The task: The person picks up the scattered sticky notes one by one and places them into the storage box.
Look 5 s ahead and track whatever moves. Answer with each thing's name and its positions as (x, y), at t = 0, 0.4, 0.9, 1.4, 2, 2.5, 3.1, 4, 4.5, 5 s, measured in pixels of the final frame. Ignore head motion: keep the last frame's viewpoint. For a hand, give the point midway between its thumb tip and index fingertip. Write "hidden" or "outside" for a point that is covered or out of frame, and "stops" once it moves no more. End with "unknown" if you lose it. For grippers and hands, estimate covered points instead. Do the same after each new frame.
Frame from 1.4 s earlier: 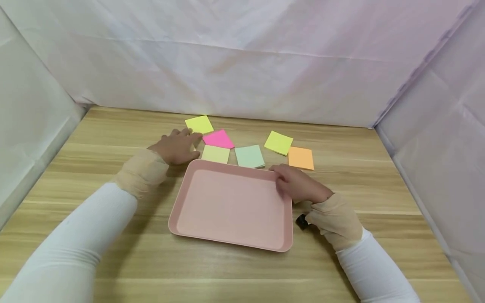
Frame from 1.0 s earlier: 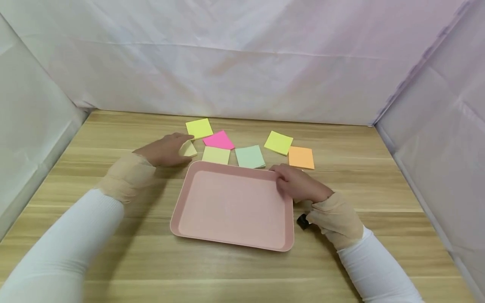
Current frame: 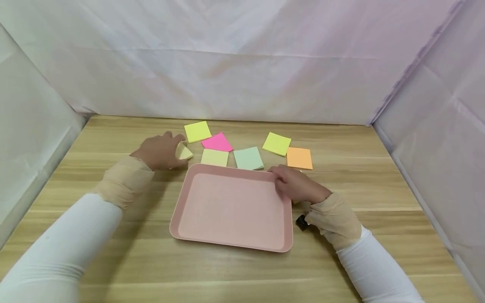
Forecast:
pale yellow sticky note pad: (182, 152) (184, 150) (203, 160) (216, 185) (214, 191) stops
left hand: (183, 151) (190, 149) (208, 160) (223, 188) (225, 194) (222, 192) (209, 172) (202, 171) stops
right hand: (271, 179) (272, 179) (272, 180) (272, 179) (272, 179) (272, 179) (271, 178) (271, 178) (271, 176) (291, 168)

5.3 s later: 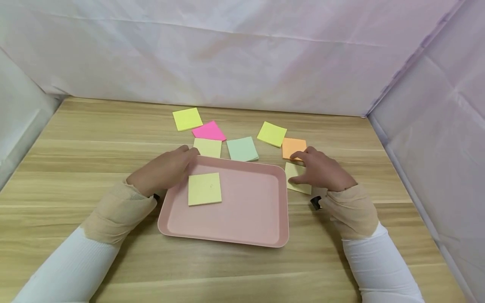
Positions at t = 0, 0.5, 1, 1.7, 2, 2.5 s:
pale yellow sticky note pad: (299, 178) (299, 178) (297, 180) (298, 181) (298, 181) (303, 168)
right hand: (291, 172) (288, 169) (287, 177) (290, 180) (289, 176) (301, 154)

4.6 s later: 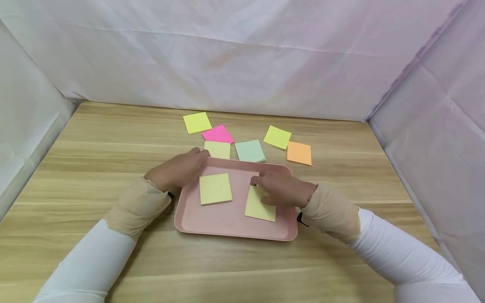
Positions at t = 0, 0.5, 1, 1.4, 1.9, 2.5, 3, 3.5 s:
right hand: (259, 195) (260, 195) (258, 186) (285, 153) (294, 151) (296, 151) (298, 151) (303, 152)

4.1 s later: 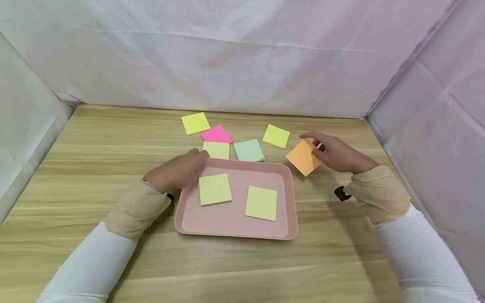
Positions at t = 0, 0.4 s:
orange sticky note pad: (305, 157) (291, 162)
right hand: (307, 144) (292, 148)

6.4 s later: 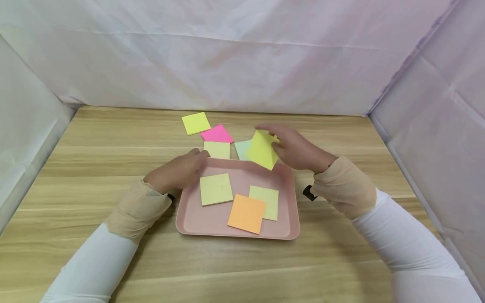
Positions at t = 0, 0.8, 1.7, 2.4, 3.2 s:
neon yellow sticky note pad: (263, 149) (251, 180) (251, 185) stops
right hand: (265, 135) (249, 168) (245, 178) (252, 153) (245, 152)

